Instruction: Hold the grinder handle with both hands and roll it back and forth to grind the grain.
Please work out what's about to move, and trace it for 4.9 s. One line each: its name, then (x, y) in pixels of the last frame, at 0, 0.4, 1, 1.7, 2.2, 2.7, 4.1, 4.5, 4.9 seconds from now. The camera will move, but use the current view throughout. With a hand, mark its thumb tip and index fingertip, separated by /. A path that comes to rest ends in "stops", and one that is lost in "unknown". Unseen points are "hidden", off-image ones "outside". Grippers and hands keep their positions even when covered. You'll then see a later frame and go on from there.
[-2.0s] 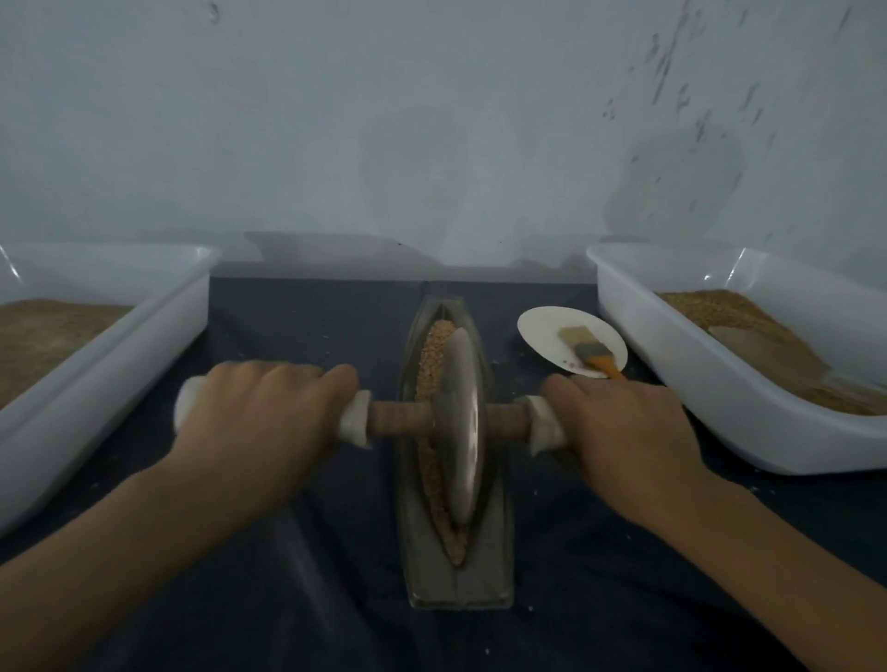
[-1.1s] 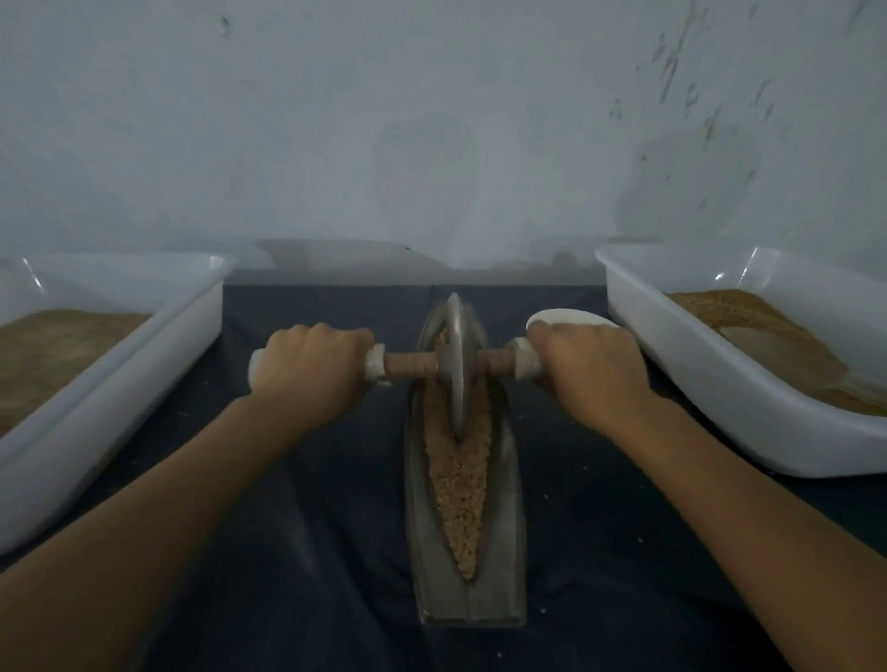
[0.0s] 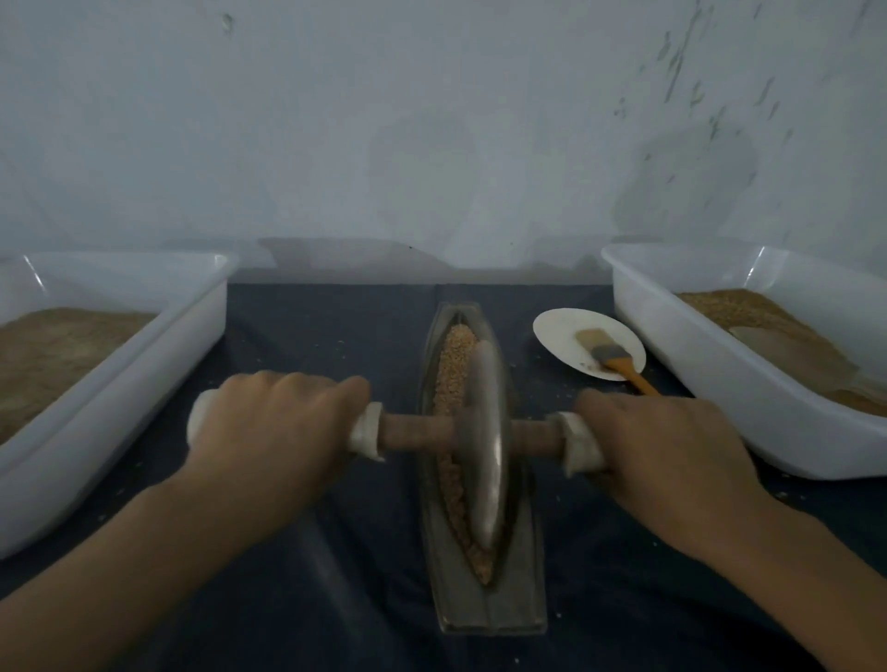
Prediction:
metal grinding wheel with wooden handles: (482, 438) (469, 351) (464, 364) (461, 359) (485, 430) (474, 418) (485, 427) (460, 360) (481, 444)
left hand: (341, 450)/(331, 431) (378, 344)/(369, 346) (375, 367)/(356, 368) (377, 359)/(360, 361) (342, 439)/(334, 422) (365, 427)/(345, 411) (361, 429)/(354, 412) (383, 362)/(370, 364) (336, 464)/(323, 449)
right hand: (590, 487)/(600, 449) (541, 354)/(548, 337) (547, 369)/(552, 345) (558, 368)/(559, 346) (589, 478)/(598, 444) (587, 454)/(588, 423) (588, 476)/(592, 441) (545, 360)/(549, 342) (616, 484)/(611, 451)

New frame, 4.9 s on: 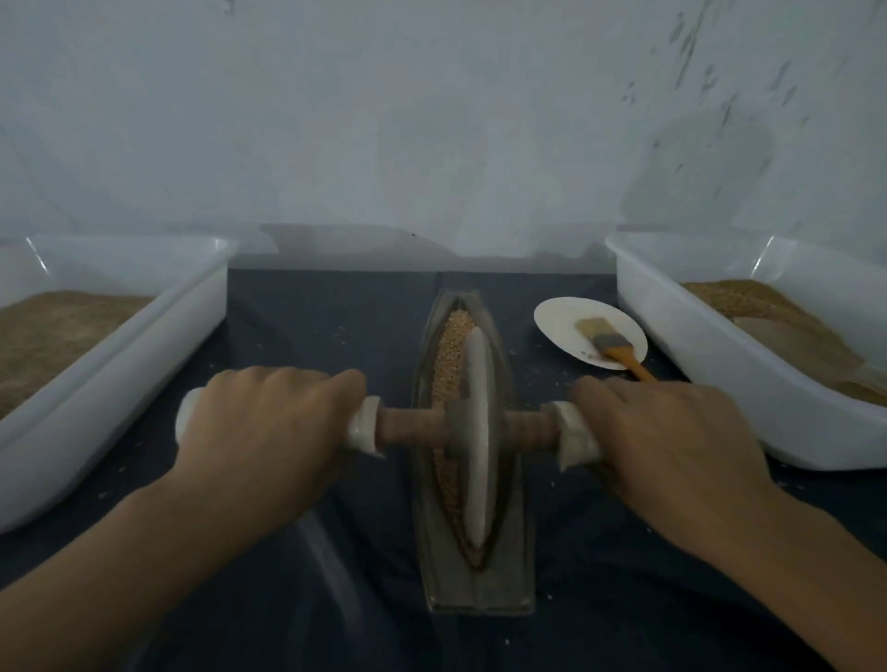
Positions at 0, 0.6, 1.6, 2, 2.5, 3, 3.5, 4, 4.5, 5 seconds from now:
metal grinding wheel with wooden handles: (475, 430) (474, 422) (468, 364) (458, 422) (458, 347) (462, 367) (476, 427) (478, 402) (457, 348) (472, 377)
left hand: (331, 447)/(317, 431) (349, 429)/(330, 419) (375, 364)/(355, 359) (358, 441)/(324, 423) (378, 357)/(362, 354) (377, 366)/(357, 364) (331, 443)/(320, 425) (372, 395)/(356, 382) (388, 348)/(368, 352) (375, 376)/(358, 372)
right hand: (612, 471)/(606, 438) (605, 449)/(600, 424) (552, 380)/(563, 361) (622, 429)/(608, 406) (544, 344)/(548, 326) (561, 377)/(561, 357) (599, 469)/(595, 438) (568, 444)/(575, 409) (544, 343)/(549, 329) (565, 407)/(571, 381)

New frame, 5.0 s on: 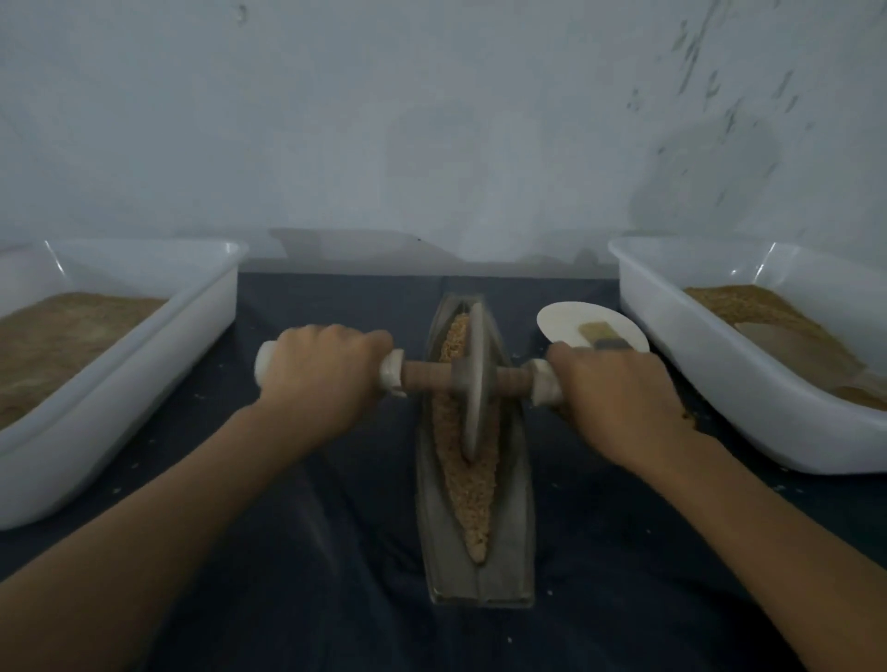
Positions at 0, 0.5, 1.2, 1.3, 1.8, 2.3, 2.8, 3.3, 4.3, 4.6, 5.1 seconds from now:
metal grinding wheel with wooden handles: (475, 378) (479, 428) (480, 432) (477, 412) (482, 401) (468, 337) (477, 383) (486, 424) (469, 352) (475, 374) (466, 338)
left hand: (380, 377)/(364, 373) (349, 433)/(329, 426) (338, 450)/(321, 434) (354, 426)/(340, 412) (377, 394)/(363, 380) (389, 334)/(379, 330) (378, 381)/(360, 371) (346, 426)/(339, 418) (383, 346)/(366, 344) (379, 364)/(365, 355) (386, 337)/(375, 335)
right hand: (567, 409)/(573, 383) (606, 480)/(609, 442) (593, 471)/(603, 439) (583, 454)/(591, 417) (570, 449)/(581, 417) (536, 341)/(548, 325) (557, 404)/(570, 382) (595, 479)/(602, 440) (550, 361)/(560, 346) (560, 390)/(566, 374) (547, 341)/(552, 327)

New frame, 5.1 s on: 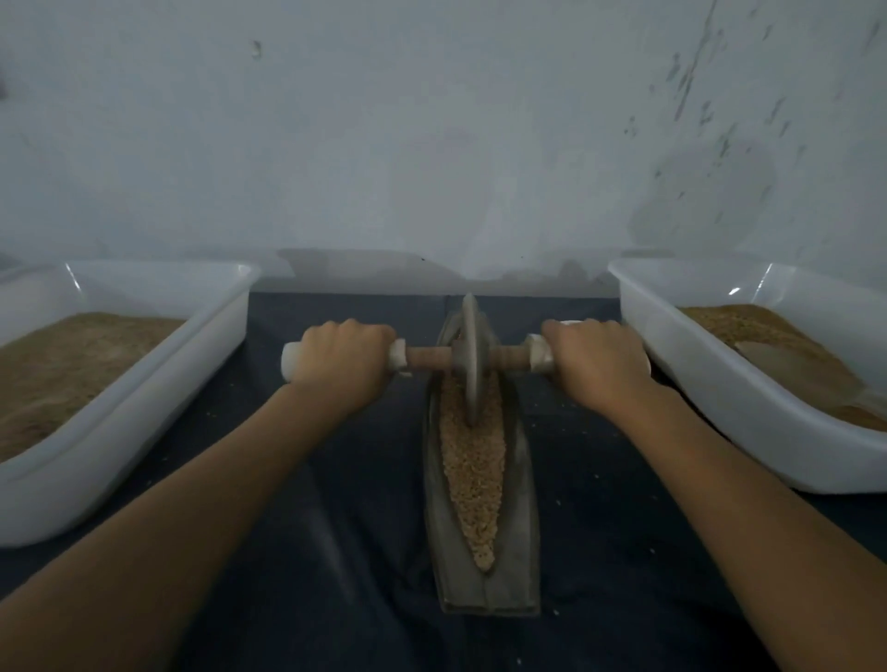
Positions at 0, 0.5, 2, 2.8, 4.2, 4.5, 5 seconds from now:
metal grinding wheel with wooden handles: (471, 358) (483, 419) (480, 376) (475, 362) (482, 368) (489, 456) (479, 387)
left hand: (393, 357)/(383, 355) (380, 409)/(363, 398) (385, 371)/(373, 366) (388, 357)/(378, 355) (389, 358)/(377, 354) (357, 476)/(343, 448) (384, 380)/(371, 374)
right hand: (550, 360)/(554, 347) (583, 449)/(590, 431) (556, 390)/(565, 375) (549, 365)/(553, 351) (555, 376)/(560, 359) (624, 499)/(619, 460) (558, 399)/(567, 382)

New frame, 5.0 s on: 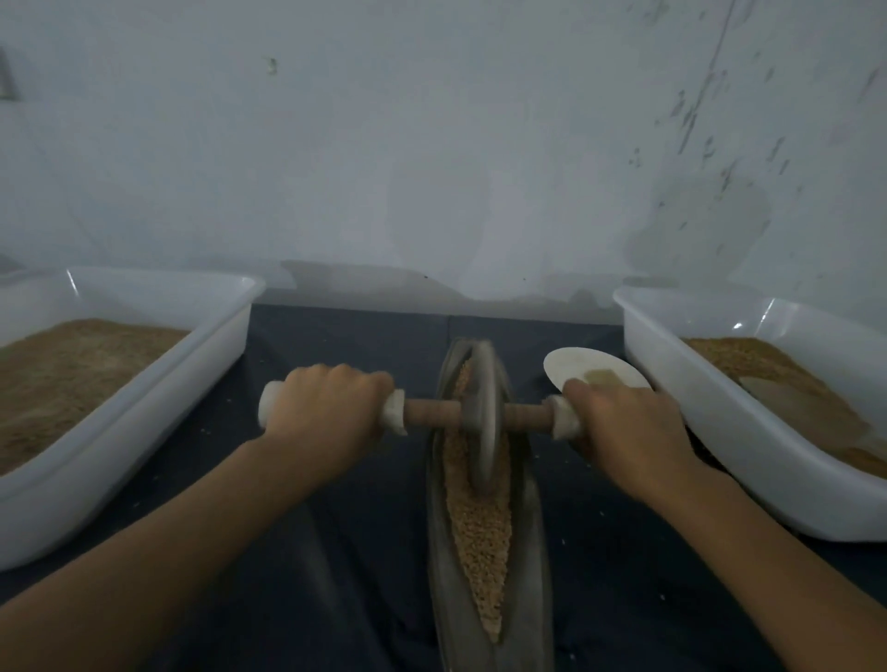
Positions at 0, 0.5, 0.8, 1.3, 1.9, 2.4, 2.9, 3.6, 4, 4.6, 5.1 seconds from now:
metal grinding wheel with wooden handles: (484, 416) (483, 412) (481, 466) (480, 399) (480, 409) (490, 475) (486, 450) (483, 455) (483, 424) (492, 466) (496, 491)
left hand: (386, 404)/(374, 398) (400, 403)/(386, 395) (384, 465)/(370, 445) (406, 392)/(393, 387) (397, 408)/(385, 405) (389, 462)/(368, 450) (392, 439)/(379, 434) (394, 451)/(381, 436) (399, 414)/(387, 409) (394, 457)/(382, 440) (367, 519)/(365, 486)
right hand: (564, 430)/(573, 413) (560, 421)/(567, 405) (599, 516)/(595, 470) (554, 404)/(561, 390) (551, 411)/(555, 395) (607, 535)/(605, 492) (574, 476)/(580, 450) (576, 481)/(579, 453) (565, 439)/(569, 420) (614, 534)/(611, 491) (629, 545)/(621, 502)

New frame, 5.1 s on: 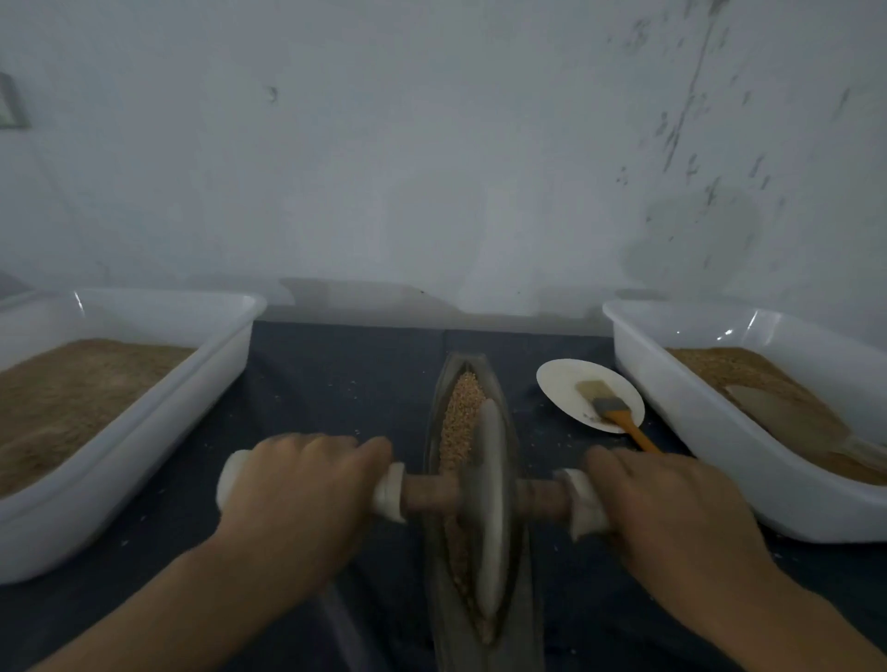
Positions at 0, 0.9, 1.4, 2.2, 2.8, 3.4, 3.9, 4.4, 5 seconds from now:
metal grinding wheel with wooden handles: (489, 497) (483, 467) (495, 500) (496, 490) (483, 499) (477, 469) (473, 411) (477, 449) (477, 479)
left hand: (366, 527)/(364, 494) (387, 468)/(378, 452) (366, 526)/(367, 491) (366, 512)/(363, 481) (367, 518)/(355, 499) (379, 469)/(360, 460) (398, 408)/(383, 405) (382, 451)/(361, 443) (370, 494)/(350, 472)
right hand: (618, 549)/(608, 506) (600, 522)/(594, 487) (583, 530)/(590, 494) (580, 520)/(591, 501) (625, 537)/(620, 508) (584, 494)/(586, 464) (545, 410)/(554, 400) (567, 465)/(572, 440) (597, 510)/(597, 477)

